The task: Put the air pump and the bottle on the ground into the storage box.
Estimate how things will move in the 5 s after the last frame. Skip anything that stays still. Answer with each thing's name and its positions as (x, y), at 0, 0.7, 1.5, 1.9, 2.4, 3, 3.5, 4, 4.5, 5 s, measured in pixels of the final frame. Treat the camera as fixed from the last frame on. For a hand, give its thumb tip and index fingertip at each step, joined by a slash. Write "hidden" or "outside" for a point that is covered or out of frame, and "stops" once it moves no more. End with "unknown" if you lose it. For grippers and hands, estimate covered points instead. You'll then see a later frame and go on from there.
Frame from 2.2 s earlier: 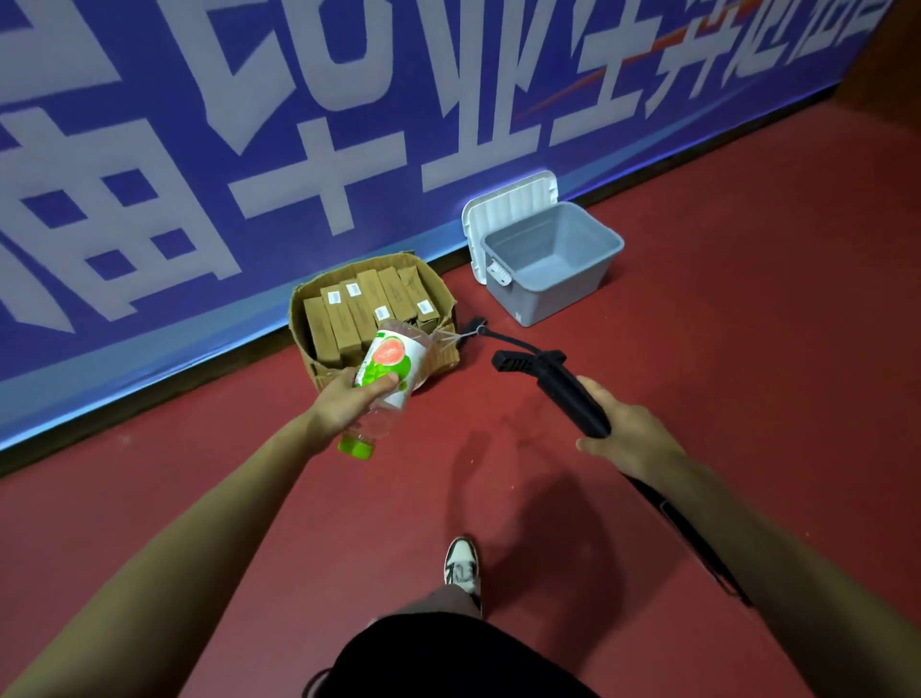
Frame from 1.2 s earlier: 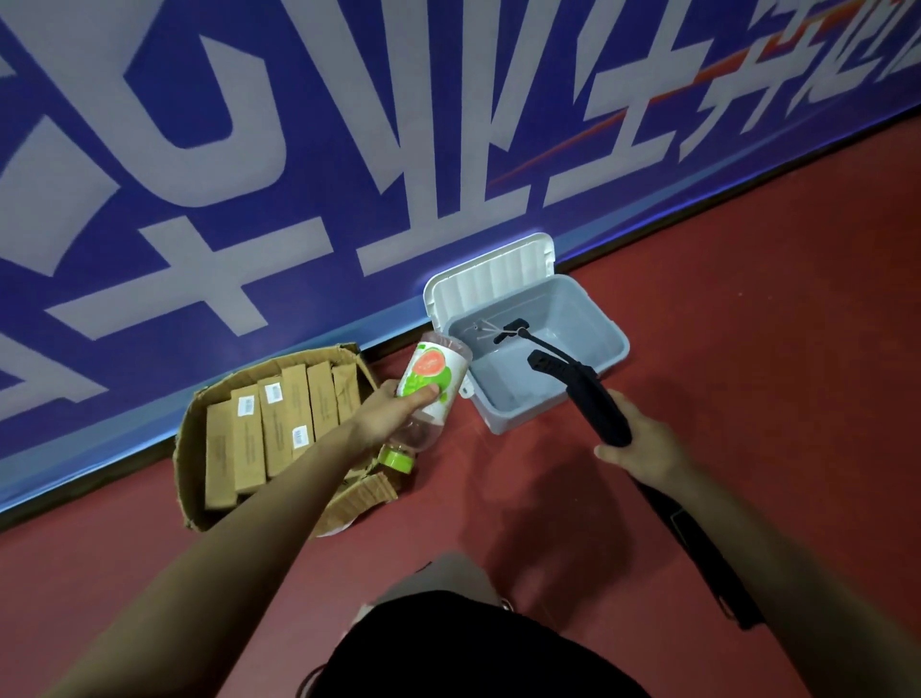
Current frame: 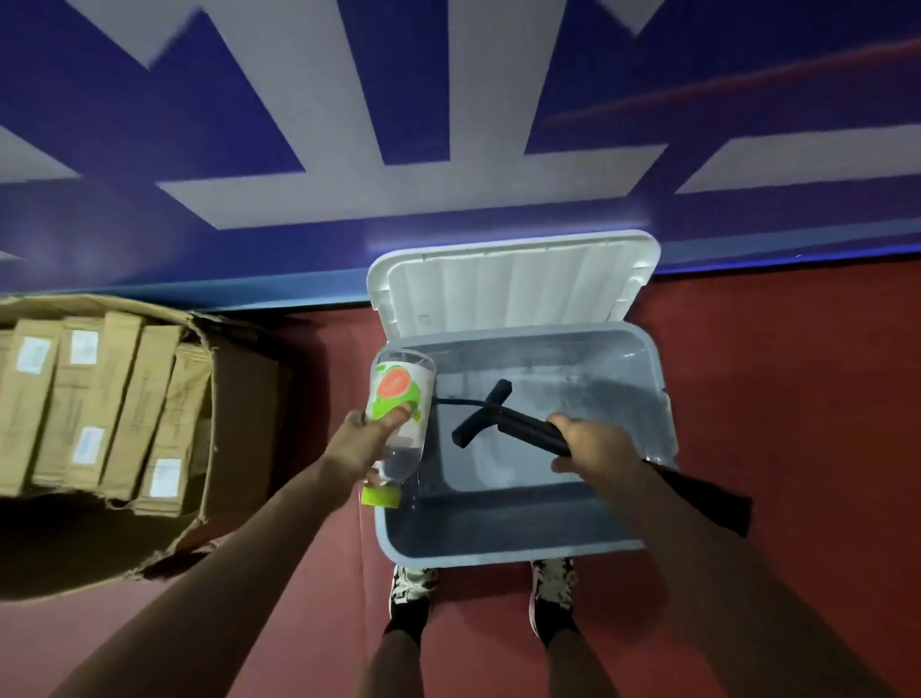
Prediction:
green-capped bottle with fruit label: (397, 420) (427, 403) (443, 411) (443, 411) (443, 411) (443, 411) (443, 411) hidden hidden hidden
black air pump: (593, 452) (523, 399) (508, 430) (508, 430) (508, 430) (508, 430) (508, 430) hidden hidden hidden
left hand: (414, 399)/(391, 419) (443, 401)/(405, 409) (386, 415)/(391, 420) (288, 461)/(296, 469) outside/(142, 663) unknown
right hand: (552, 460)/(549, 424) (530, 385)/(525, 365) (498, 421)/(487, 432) (439, 447)/(442, 450) (334, 587)/(342, 604) unknown

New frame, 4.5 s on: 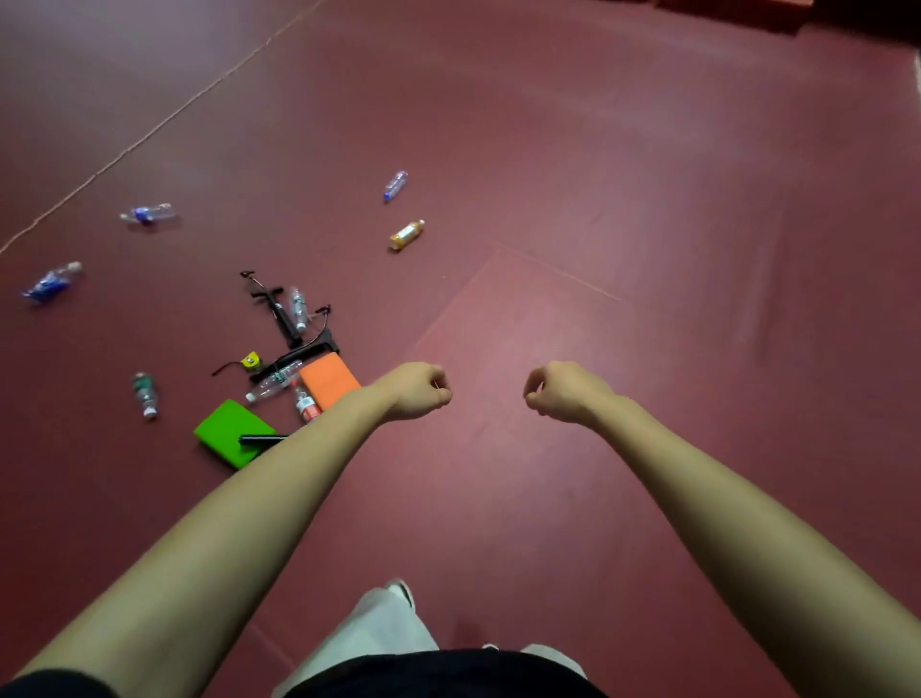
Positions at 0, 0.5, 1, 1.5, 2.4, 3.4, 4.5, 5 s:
clear bottle with blue cap: (394, 186) (394, 186) (394, 186) (394, 186) (394, 186) (397, 181) (384, 111) (374, 59)
orange-labeled bottle with white cap: (407, 235) (407, 235) (407, 235) (407, 235) (407, 235) (412, 231) (374, 140) (348, 84)
left hand: (442, 394)/(444, 400) (325, 243)/(330, 248) (339, 164)/(342, 171) (312, 132)/(314, 139) (335, 69)/(331, 71) (392, 185)/(400, 182) (372, 99)/(389, 98) (360, 44)/(382, 46)
right hand: (535, 395)/(522, 400) (418, 256)/(414, 264) (419, 173)/(416, 183) (394, 134)/(393, 142) (380, 116)/(374, 115) (398, 226)/(412, 231) (364, 127)/(378, 139) (339, 64)/(350, 85)

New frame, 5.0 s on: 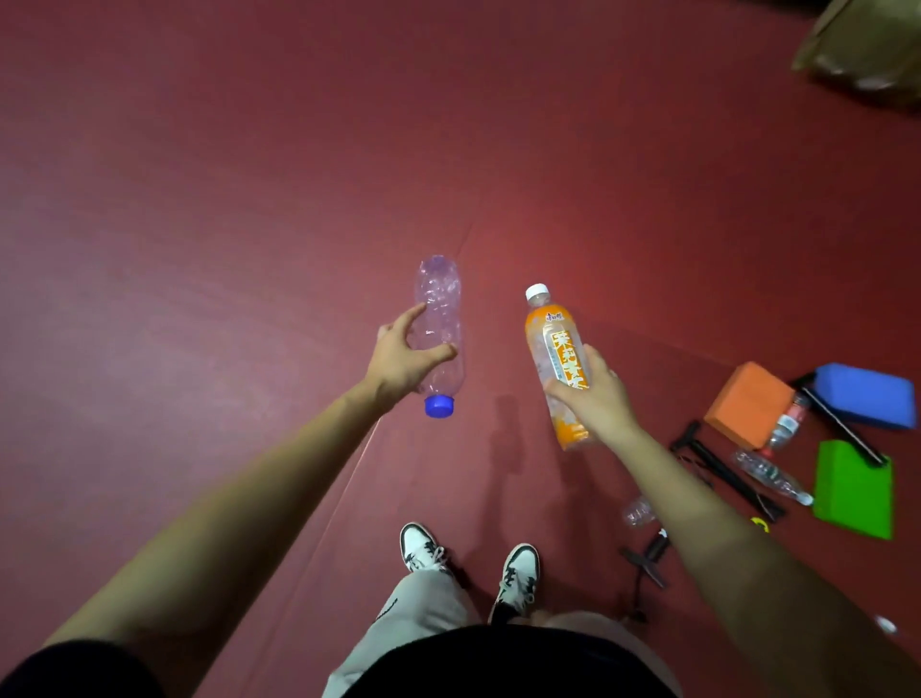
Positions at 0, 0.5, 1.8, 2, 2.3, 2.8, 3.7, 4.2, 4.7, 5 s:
clear bottle with blue cap: (437, 334) (603, 265) outside outside outside outside outside outside outside outside
orange-labeled bottle with white cap: (558, 367) (716, 321) outside outside outside outside outside outside outside outside
left hand: (454, 346)/(428, 301) (647, 269)/(621, 222) outside outside outside outside outside outside outside outside
right hand: (543, 381)/(577, 350) (723, 323)/(736, 311) outside outside outside outside outside outside outside outside

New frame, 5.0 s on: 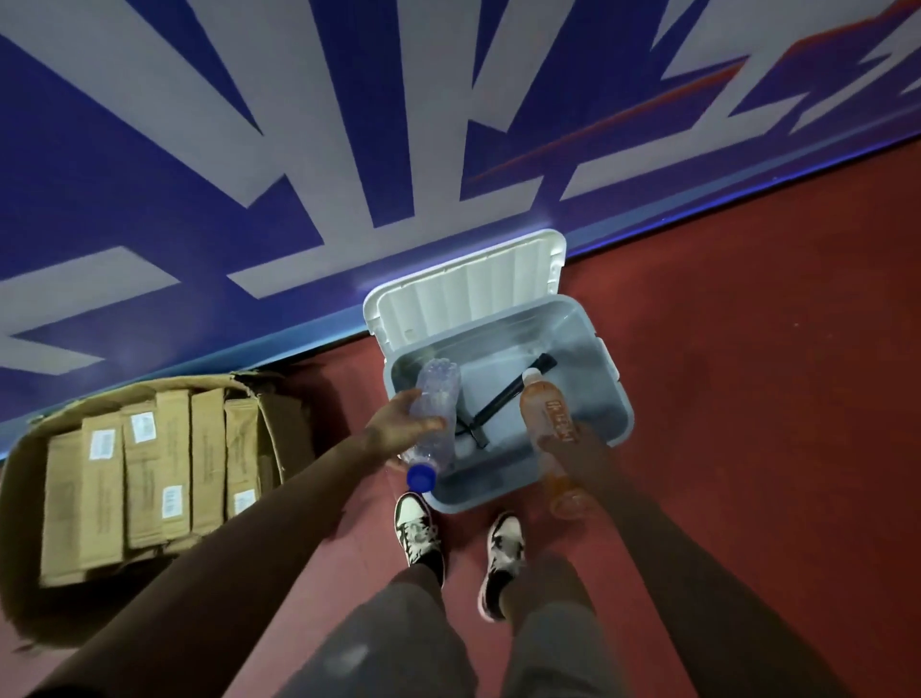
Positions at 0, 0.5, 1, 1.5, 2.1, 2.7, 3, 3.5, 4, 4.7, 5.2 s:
clear bottle with blue cap: (433, 420) (462, 414) (458, 401) (467, 404) (467, 404) (467, 404) (467, 404) hidden hidden hidden hidden
orange-labeled bottle with white cap: (554, 442) (541, 411) (504, 390) (495, 395) (495, 395) (495, 395) (495, 395) hidden hidden hidden hidden
left hand: (445, 421)/(422, 390) (483, 399)/(457, 386) (479, 391)/(455, 392) (461, 413)/(461, 411) (462, 462)/(455, 451) outside outside outside unknown
right hand: (534, 436)/(556, 435) (531, 391)/(549, 391) (508, 384)/(525, 375) (531, 398)/(527, 402) (527, 404)/(522, 418) outside outside outside outside unknown

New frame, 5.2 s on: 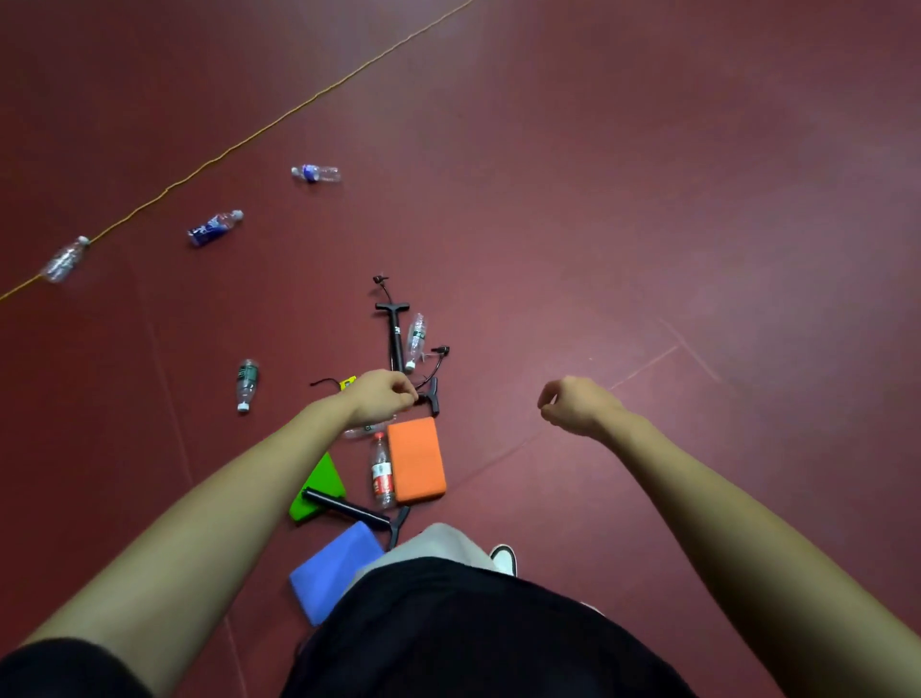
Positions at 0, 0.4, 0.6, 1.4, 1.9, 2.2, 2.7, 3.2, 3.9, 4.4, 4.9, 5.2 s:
sports drink bottle with dark blue label: (214, 227) (214, 227) (214, 227) (214, 227) (214, 227) (214, 227) (214, 227) (215, 226) (228, 167) (193, 43) outside outside
clear water bottle with blue label and white cap: (317, 173) (317, 173) (317, 173) (317, 173) (317, 173) (317, 173) (317, 173) (319, 180) (290, 136) (263, 22) (249, 6) (272, 8)
left hand: (409, 396)/(414, 401) (405, 272)/(410, 278) (385, 220)/(390, 225) (317, 96)/(324, 103) (260, 77)/(264, 72) (217, 84)/(222, 84) (231, 143)/(234, 143) (252, 212)/(240, 211) (227, 145)/(218, 144) (183, 20)/(172, 16) outside outside
right hand: (553, 408)/(538, 410) (515, 258)/(506, 267) (495, 197)/(488, 207) (399, 61)/(397, 71) (339, 39)/(338, 46) (290, 44)/(290, 49) (269, 111)/(274, 118) (291, 178)/(298, 171) (258, 130)/(261, 131) (222, 9)/(228, 17) outside outside

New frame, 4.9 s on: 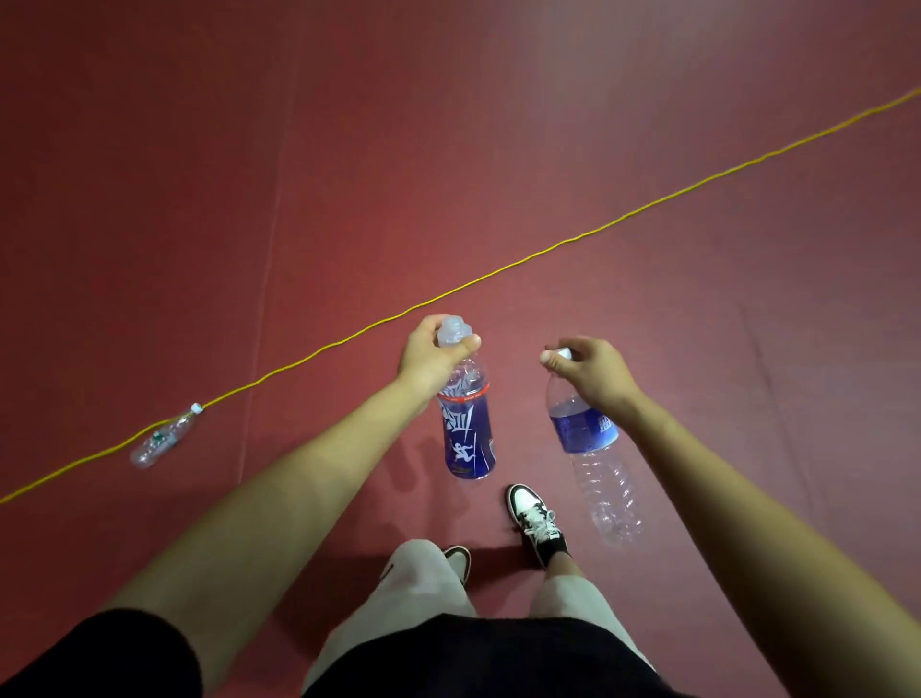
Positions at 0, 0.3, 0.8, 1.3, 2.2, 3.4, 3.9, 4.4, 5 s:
sports drink bottle with dark blue label: (465, 407) (537, 470) outside outside hidden hidden hidden hidden hidden
clear water bottle with blue label and white cap: (591, 448) (661, 561) outside outside hidden hidden hidden hidden hidden
left hand: (478, 343)/(461, 323) (583, 397)/(574, 367) outside outside unknown
right hand: (539, 356)/(546, 351) (649, 440)/(654, 435) outside outside unknown

